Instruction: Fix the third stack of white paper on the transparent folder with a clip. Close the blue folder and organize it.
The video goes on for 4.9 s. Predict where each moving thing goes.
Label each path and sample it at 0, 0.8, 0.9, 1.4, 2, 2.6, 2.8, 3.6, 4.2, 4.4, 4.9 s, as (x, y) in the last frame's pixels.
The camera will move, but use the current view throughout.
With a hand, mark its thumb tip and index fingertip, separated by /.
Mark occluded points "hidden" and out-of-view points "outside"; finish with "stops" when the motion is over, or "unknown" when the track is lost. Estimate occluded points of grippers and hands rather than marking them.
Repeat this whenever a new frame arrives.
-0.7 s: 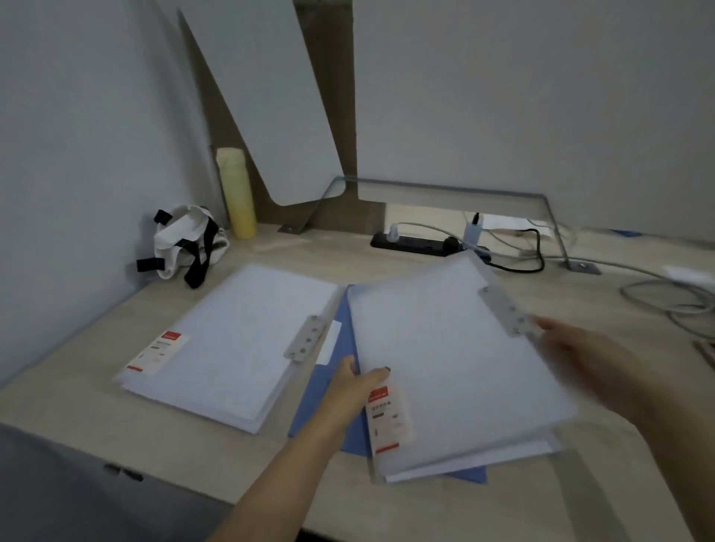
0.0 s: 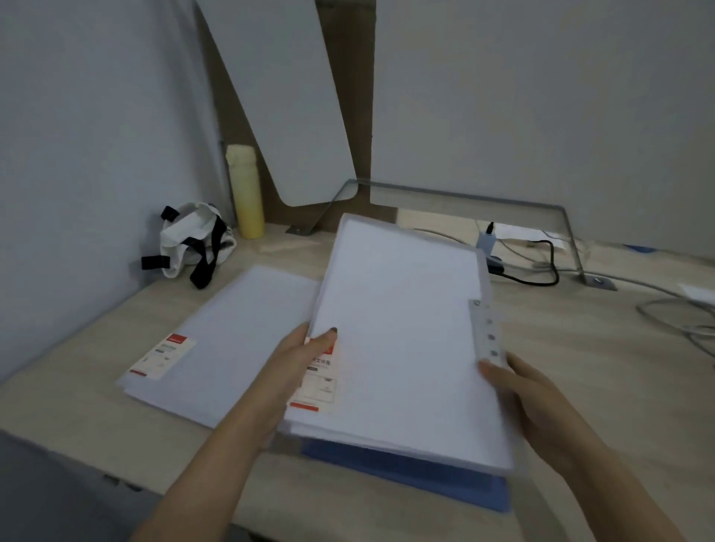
transparent folder with white paper: (402, 341) (208, 328) (209, 327) (235, 345) (235, 345) (235, 345) (235, 345) hidden hidden hidden hidden
blue folder: (419, 469) (419, 469) (419, 469) (419, 469) (422, 390) (354, 316) (280, 333) (245, 339) (274, 310) (281, 280) (287, 259)
left hand: (337, 331)/(343, 330) (200, 319)/(186, 308) (200, 319)/(185, 306) (210, 332)/(182, 312) (357, 399)/(343, 403) (274, 305)/(273, 305) (208, 321)/(203, 331) (199, 392)/(182, 346) (226, 386)/(223, 303) (233, 344)/(234, 277) (237, 315)/(242, 256)
right hand: (475, 366)/(468, 349) (294, 351)/(312, 343) (293, 352)/(308, 355) (476, 381)/(504, 371) (473, 396)/(472, 389) (413, 333)/(417, 309) (334, 347)/(338, 320) (281, 388)/(317, 345) (295, 390)/(342, 324) (295, 348)/(337, 296) (293, 319)/(331, 277)

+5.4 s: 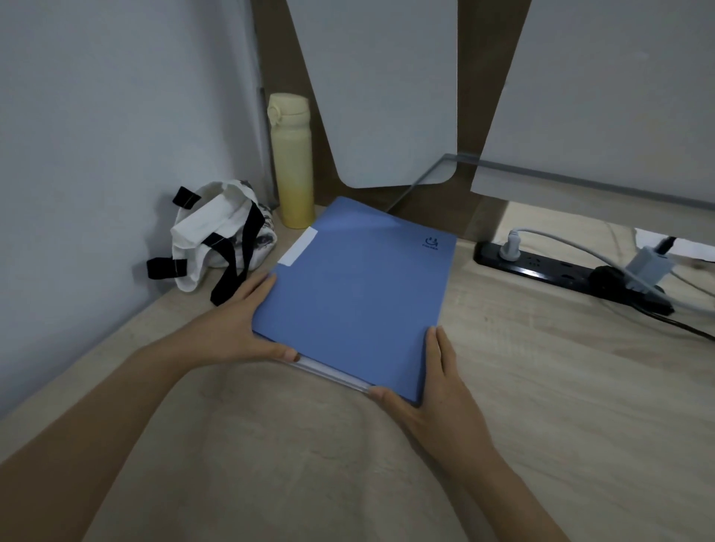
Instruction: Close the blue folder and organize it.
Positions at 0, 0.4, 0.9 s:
left hand: (304, 359)/(276, 266) (300, 330)/(284, 269) (270, 292)/(270, 270)

